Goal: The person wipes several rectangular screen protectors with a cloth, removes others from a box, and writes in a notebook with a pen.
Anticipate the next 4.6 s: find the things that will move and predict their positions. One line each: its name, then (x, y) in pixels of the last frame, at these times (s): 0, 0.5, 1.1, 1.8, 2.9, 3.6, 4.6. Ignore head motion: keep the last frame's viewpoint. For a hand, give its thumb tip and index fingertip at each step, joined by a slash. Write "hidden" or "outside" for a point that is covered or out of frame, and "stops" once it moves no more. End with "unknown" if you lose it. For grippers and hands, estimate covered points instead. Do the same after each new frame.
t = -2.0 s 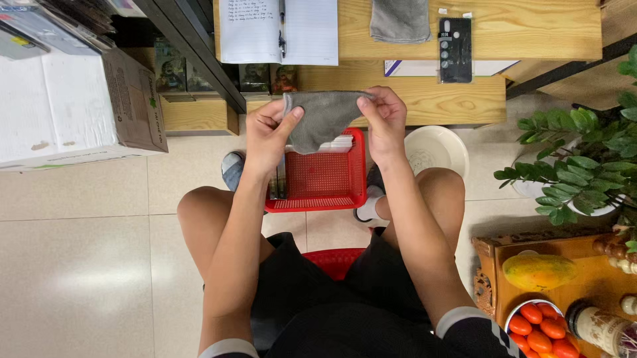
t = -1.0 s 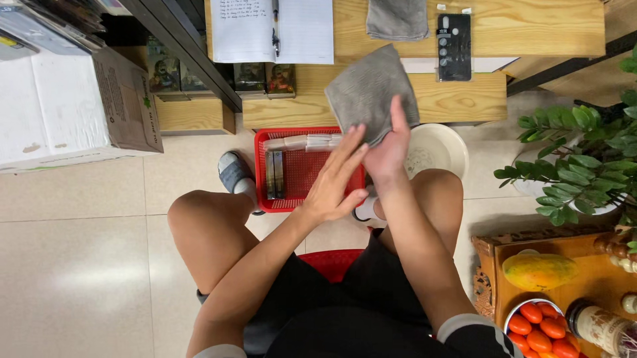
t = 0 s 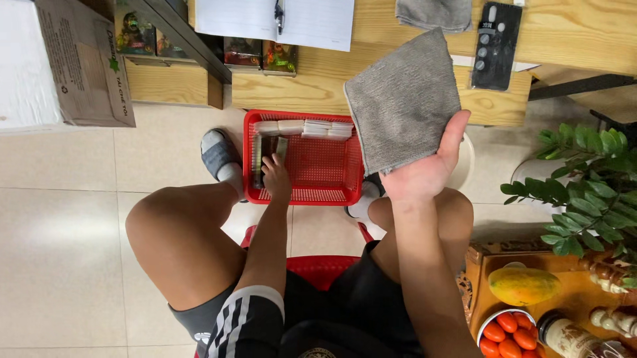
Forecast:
grey cleaning cloth: (403, 101) (419, 107) (338, 189) (374, 110) (320, 173) (372, 114) (301, 191)
green-gold screen protector box: (279, 155) (331, 165) (273, 117) (344, 174) (271, 129) (330, 181) (273, 124)
left hand: (278, 169)/(272, 157) (333, 167)/(321, 161) (210, 115)/(247, 101) (343, 143)/(349, 138) (236, 89)/(222, 59) (322, 127)/(331, 114) (239, 89)/(295, 88)
right hand: (464, 112)/(425, 84) (483, 124)/(448, 90) (343, 213)/(303, 157) (375, 134)/(381, 78) (299, 182)/(303, 147) (393, 147)/(360, 94) (267, 215)/(278, 159)

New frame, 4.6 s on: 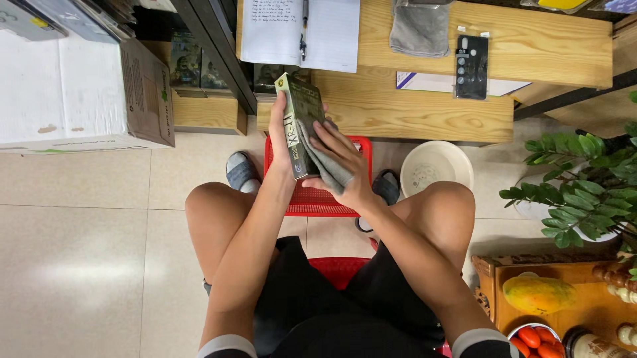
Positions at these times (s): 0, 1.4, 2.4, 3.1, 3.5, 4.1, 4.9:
grey cleaning cloth: (326, 165) (385, 107) (345, 148) (402, 103) (332, 149) (320, 183) (371, 123)
green-gold screen protector box: (301, 125) (337, 160) (312, 135) (332, 143) (297, 125) (258, 102) (337, 136)
left hand: (281, 92)/(318, 99) (327, 124)/(343, 101) (308, 104)/(292, 88) (328, 105)/(326, 100) (275, 111)/(269, 122) (227, 85)/(208, 107) (350, 137)/(347, 124)
right hand: (300, 185)/(309, 140) (401, 118)/(386, 100) (326, 154)/(339, 115) (413, 101)/(406, 100) (321, 165)/(330, 124) (327, 168)/(325, 180) (360, 149)/(361, 110)

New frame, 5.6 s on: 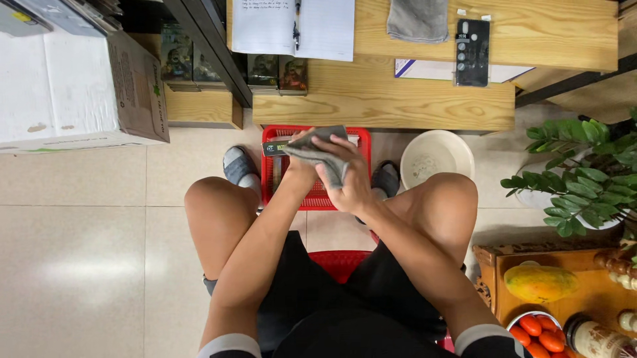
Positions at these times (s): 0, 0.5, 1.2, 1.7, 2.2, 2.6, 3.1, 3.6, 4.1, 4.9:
grey cleaning cloth: (320, 153) (417, 108) (491, 148) (495, 126) (446, 145) stops
green-gold screen protector box: (297, 144) (310, 119) (350, 108) (350, 108) (347, 112) (352, 130) (332, 109) (336, 115) (338, 117) (331, 109)
left hand: (329, 149)/(331, 143) (332, 123)/(343, 115) (353, 118)/(346, 97) (352, 120)/(345, 99) (350, 124)/(339, 99) (346, 140)/(331, 108) (346, 144)/(332, 82) (349, 135)/(341, 89) (345, 142)/(337, 88) (349, 128)/(330, 97)
right hand: (319, 164)/(310, 157) (465, 98)/(445, 88) (482, 156)/(470, 164) (471, 157)/(489, 167) (469, 158)/(478, 160) (422, 129)/(405, 116) (352, 108)/(349, 105) (352, 121)/(358, 101) (368, 109)/(357, 100) (347, 134)/(345, 101)

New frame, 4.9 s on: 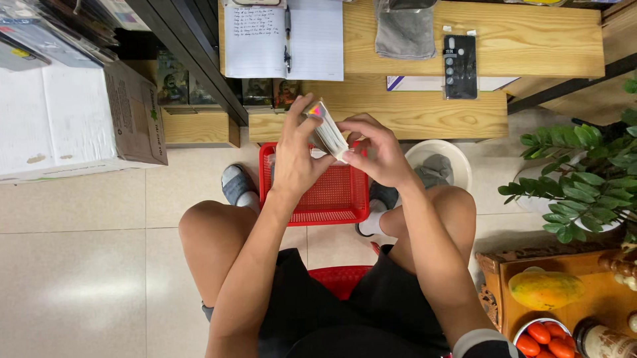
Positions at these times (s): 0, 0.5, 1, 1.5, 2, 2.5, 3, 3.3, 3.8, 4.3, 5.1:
green-gold screen protector box: hidden hidden hidden hidden hidden (278, 151) (305, 108) hidden (296, 119) (370, 192) (311, 186)
stack of white-sleeved screen protectors: (328, 132) (328, 127) (327, 126) hidden hidden hidden hidden (353, 138) (384, 94) (418, 80) (393, 101)
left hand: (342, 148)/(322, 120) (345, 145)/(315, 118) (348, 152)/(319, 96) (348, 156)/(316, 95) (346, 157)/(315, 101) (343, 162)/(339, 105) (349, 144)/(331, 119) (329, 140)/(312, 119) (259, 115)/(261, 117) (338, 174)/(326, 181) (321, 146)/(330, 149)
right hand: (340, 154)/(337, 122) (338, 151)/(339, 125) (337, 154)/(336, 145) (343, 146)/(340, 146) (359, 140)/(348, 138) (338, 133)/(348, 105) (366, 123)/(360, 109) (365, 116)/(353, 111) (416, 96)/(412, 87) (448, 90)/(443, 88) (430, 95)/(431, 78)

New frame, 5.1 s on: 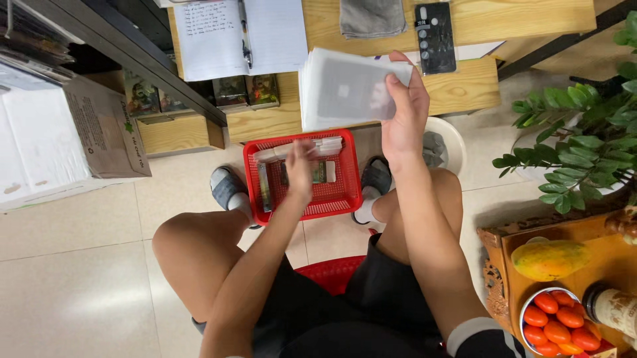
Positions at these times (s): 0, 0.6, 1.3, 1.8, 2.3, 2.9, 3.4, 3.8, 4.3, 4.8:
stack of white-sleeved screen protectors: (353, 89) (300, 143) (253, 144) (271, 132) (257, 144) (281, 115) (283, 109) (285, 106) (289, 100) (275, 116)
left hand: (295, 142)/(307, 144) (303, 134)/(304, 138) (270, 151)/(231, 94) (282, 143)/(258, 104) (242, 122)/(226, 80) (263, 108)/(272, 110) (261, 111)/(274, 121) (247, 110)/(271, 112) (241, 107)/(270, 111) (312, 134)/(243, 87)
right hand: (390, 79)/(391, 59) (349, 97)/(345, 74) (321, 123)/(291, 130) (291, 141)/(286, 144) (274, 180)/(275, 178) (287, 148)/(285, 155) (296, 140)/(290, 147) (301, 137)/(292, 144) (307, 133)/(297, 140) (289, 151)/(294, 132)

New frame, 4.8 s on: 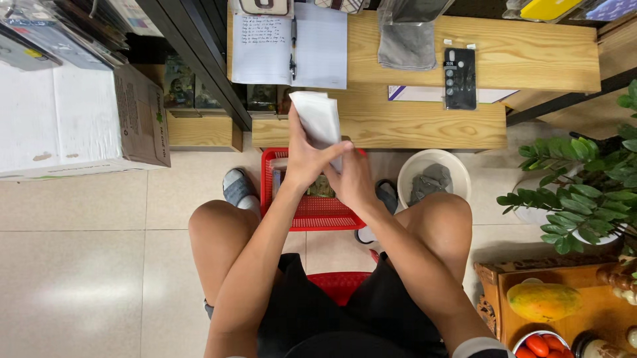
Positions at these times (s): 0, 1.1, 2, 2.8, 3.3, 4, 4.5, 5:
stack of white-sleeved screen protectors: (320, 124) (302, 120) (281, 137) (270, 134) stops
single white protector sleeve: hidden hidden hidden (274, 126) (302, 150) (317, 148) (319, 146) (330, 159)
black glass screen protector: hidden hidden hidden hidden hidden (341, 133) (354, 127) (396, 104)
left hand: (357, 144)/(296, 94) (328, 131)/(275, 113) (354, 167)/(344, 140) (303, 124)/(281, 104) (307, 115)/(280, 102) (331, 159)/(330, 111) (352, 160)/(331, 110) (332, 141)/(330, 117)
right hand: (323, 158)/(332, 141) (321, 154)/(322, 159) (273, 143)/(276, 152) (287, 151)/(291, 153) (319, 184)/(319, 169) (345, 135)/(344, 129) (383, 110)/(380, 113) (419, 110)/(411, 79)

